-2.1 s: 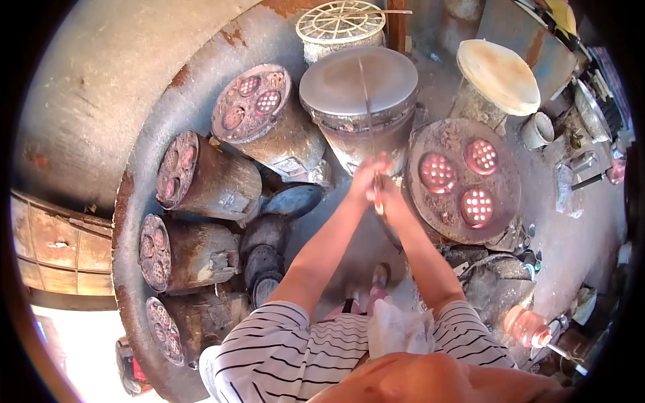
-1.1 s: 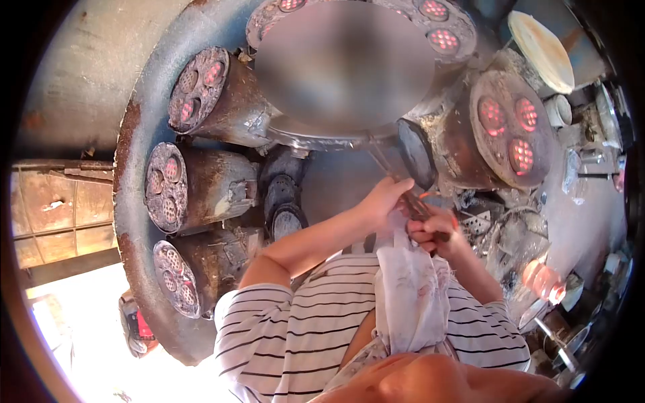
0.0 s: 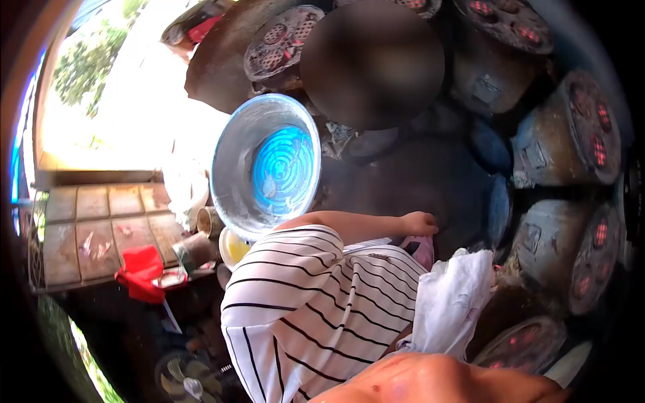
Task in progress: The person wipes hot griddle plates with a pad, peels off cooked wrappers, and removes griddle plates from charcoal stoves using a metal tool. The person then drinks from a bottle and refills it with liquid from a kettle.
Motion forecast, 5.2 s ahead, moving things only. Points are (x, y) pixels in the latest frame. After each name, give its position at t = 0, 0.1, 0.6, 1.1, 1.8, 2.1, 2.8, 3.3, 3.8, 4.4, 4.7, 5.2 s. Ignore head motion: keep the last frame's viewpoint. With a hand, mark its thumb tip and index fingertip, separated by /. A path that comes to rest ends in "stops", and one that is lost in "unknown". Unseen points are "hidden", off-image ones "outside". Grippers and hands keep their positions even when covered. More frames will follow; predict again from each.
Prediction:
long metal tongs with orange handles: (482, 279) (471, 298) (399, 381) (419, 371) (417, 365) stops
translucent pink water bottle: outside outside outside outside outside outside outside outside outside (391, 399) (390, 400) outside
pink bottle lid with loop handle: outside outside outside outside outside outside outside outside outside (407, 390) stops
left hand: (435, 231)/(431, 231) (426, 233)/(424, 230) (415, 291)/(417, 285) (395, 355)/(397, 351) (343, 379)/(344, 378) (298, 387)/(301, 385) outside/(352, 402) outside outside outside outside outside
right hand: (491, 260)/(478, 254) (458, 280)/(454, 266) (370, 384)/(388, 392) (366, 376)/(375, 383) outside outside outside outside outside (417, 400)/(425, 397) outside outside

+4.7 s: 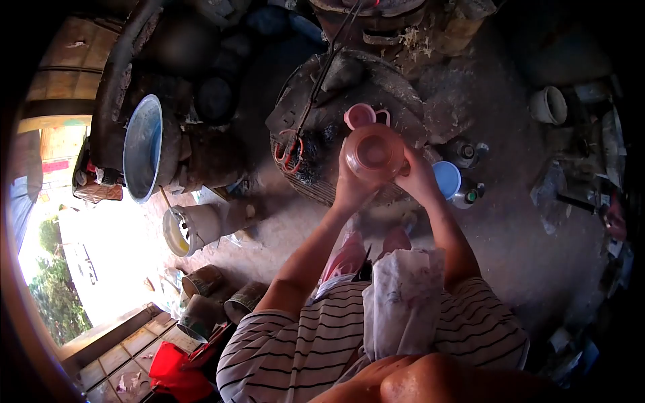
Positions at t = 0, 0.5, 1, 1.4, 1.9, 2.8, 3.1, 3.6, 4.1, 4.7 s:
translucent pink water bottle: (375, 154) (404, 244) outside hidden hidden (371, 167) (360, 157) stops
green-topped stopper: (471, 196) (471, 196) (471, 196) (471, 196) (471, 196) (471, 196) (471, 196) (471, 196) (471, 196) (468, 210)
left hand: (392, 175)/(356, 136) (402, 291)/(336, 215) unknown
right hand: (393, 171)/(397, 135) (426, 261)/(460, 217) unknown

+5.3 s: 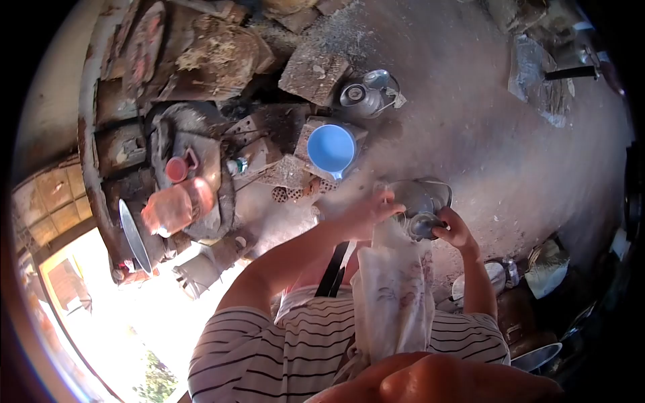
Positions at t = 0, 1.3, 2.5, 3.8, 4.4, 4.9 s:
steel thermos kettle: (418, 206) (188, 294) (117, 277) (109, 279) stops
green-topped stopper: hidden (150, 264) (170, 277) stops
left hand: (380, 232)/(403, 206) (154, 270)/(146, 259) (174, 285)/(169, 271) stops
right hand: (433, 232)/(437, 224) (197, 290)/(225, 290) (103, 248)/(119, 243) (96, 253)/(101, 249) (95, 251)/(99, 244) (94, 252)/(97, 246)

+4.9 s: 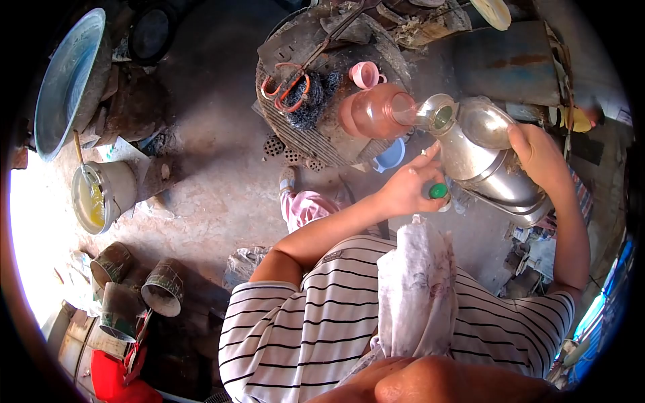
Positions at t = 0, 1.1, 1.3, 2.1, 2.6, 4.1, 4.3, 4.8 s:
steel thermos kettle: (484, 157) (484, 155) (484, 155) (484, 156) (484, 157) (477, 186) (471, 199) (441, 202)
green-topped stopper: (438, 191) (440, 190) (439, 190) (440, 191) hidden (442, 201) (457, 188) (454, 194)
right hand: (509, 126)/(514, 139) (510, 121)/(517, 136) (513, 119)/(523, 139) (514, 121)/(524, 142) (513, 123)/(522, 138) (509, 194)/(500, 204) (494, 214)/(484, 216) (445, 219)/(445, 217)

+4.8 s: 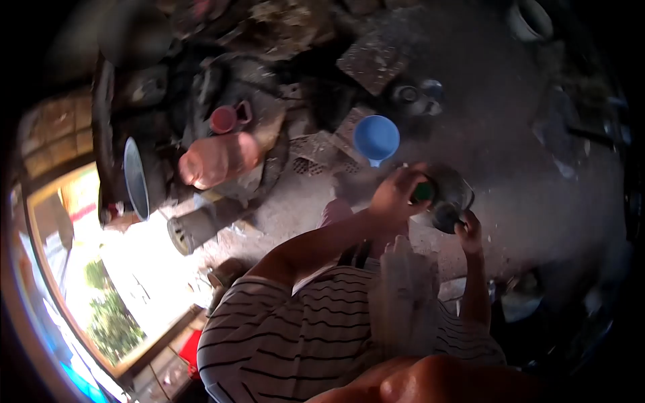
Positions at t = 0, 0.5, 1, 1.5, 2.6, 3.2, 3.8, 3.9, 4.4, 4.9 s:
steel thermos kettle: (444, 198) (434, 159) (430, 154) stops
green-topped stopper: (422, 191) (437, 159) (433, 154) stops
steel thermos kettle: (415, 98) (415, 98) (415, 98) (419, 102) (462, 128) (449, 138) (427, 126) (424, 124) (408, 117) (404, 111)
dark brown stopper: (408, 95) (408, 95) (408, 95) hidden (440, 102) (420, 108) (367, 137) (363, 142) (350, 146) (341, 149)
left hand: (424, 202)/(423, 181) (436, 166)/(437, 150) (431, 144)/(427, 120) (409, 107)/(410, 90) (434, 117)/(454, 96) (424, 119)/(420, 100) (375, 141)/(368, 135) (372, 145)/(366, 140) (356, 150)/(350, 144) (348, 151)/(342, 146)
right hand: (456, 225)/(461, 221) (447, 176)/(447, 175) (452, 114)/(458, 105) (422, 96)/(427, 100) (487, 142)/(483, 133) (474, 148)/(477, 153) (443, 114)/(451, 125) (439, 110)/(448, 122) (416, 98)/(429, 109) (410, 91)/(424, 103)

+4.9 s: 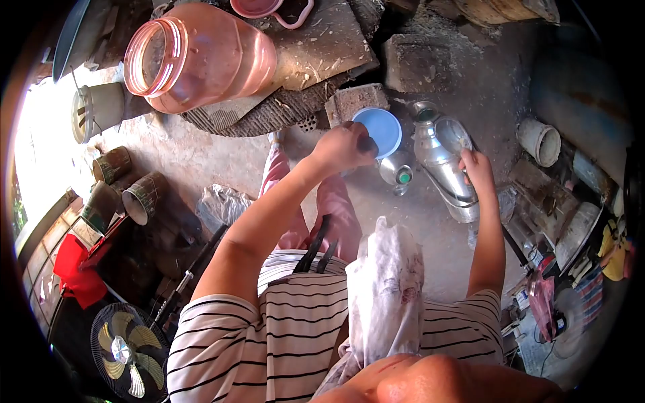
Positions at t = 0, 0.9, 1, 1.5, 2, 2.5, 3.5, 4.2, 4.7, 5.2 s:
steel thermos kettle: (444, 159) (447, 160) (448, 161) (451, 173) (452, 227) (301, 364) (63, 320) hidden (41, 297) (45, 302)
dark brown stopper: (365, 144) (366, 147) (365, 149) (359, 163) (361, 215) (271, 297) (184, 279) (164, 277) (177, 282) (182, 285)
left hand: (370, 153)/(362, 138) (370, 155)/(364, 141) (369, 156)/(362, 143) (365, 170)/(359, 152) (365, 222)/(381, 172) (292, 300)/(306, 217) (208, 283)/(203, 189) (192, 287)/(184, 173) (203, 296)/(200, 192) (205, 296)/(207, 195)
right hand: (463, 150)/(462, 166) (467, 145)/(465, 162) (467, 146)/(465, 163) (476, 157)/(473, 176) (505, 212)/(492, 228) (497, 328)/(469, 320) outside unknown

